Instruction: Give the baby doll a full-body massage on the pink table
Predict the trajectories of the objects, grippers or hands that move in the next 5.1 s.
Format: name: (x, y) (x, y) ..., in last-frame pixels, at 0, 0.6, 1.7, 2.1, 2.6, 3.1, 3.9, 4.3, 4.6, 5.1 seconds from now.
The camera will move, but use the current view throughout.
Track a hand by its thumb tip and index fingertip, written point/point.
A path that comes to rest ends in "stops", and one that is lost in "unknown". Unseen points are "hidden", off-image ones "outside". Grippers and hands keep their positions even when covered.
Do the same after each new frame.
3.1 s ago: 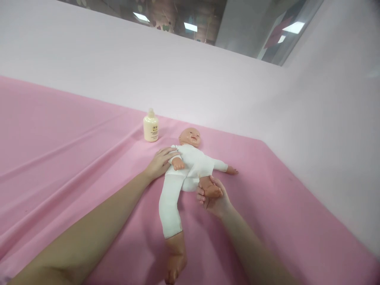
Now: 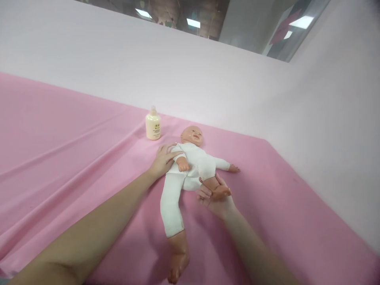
left hand: (172, 157)/(182, 153) (173, 157)/(183, 154) (175, 161)/(179, 153) (174, 161)/(180, 153) (163, 144)/(164, 143) (164, 144)/(163, 140) (173, 158)/(182, 150) (167, 146)/(167, 143) (157, 141)/(161, 141) unknown
right hand: (213, 173)/(203, 181) (209, 173)/(205, 184) (219, 179)/(206, 193) (214, 175)/(203, 184) (218, 218)/(202, 231) (220, 191)/(200, 201) (216, 175)/(206, 183) (217, 196)/(196, 210) (223, 200)/(200, 215) (225, 194)/(202, 208)

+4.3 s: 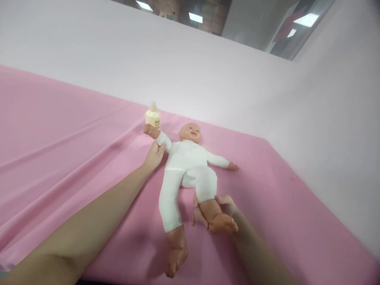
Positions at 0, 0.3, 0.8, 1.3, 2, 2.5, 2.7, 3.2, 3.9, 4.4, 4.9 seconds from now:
left hand: (166, 143)/(166, 140) (156, 137)/(161, 137) unknown
right hand: (216, 194)/(194, 207) (221, 198)/(198, 212) (224, 192)/(200, 205) (220, 173)/(205, 186) (220, 174)/(205, 185) (221, 179)/(201, 190) (222, 181)/(202, 194) (222, 181)/(206, 196) (223, 180)/(204, 197) (217, 169)/(206, 179) (211, 172)/(200, 178)

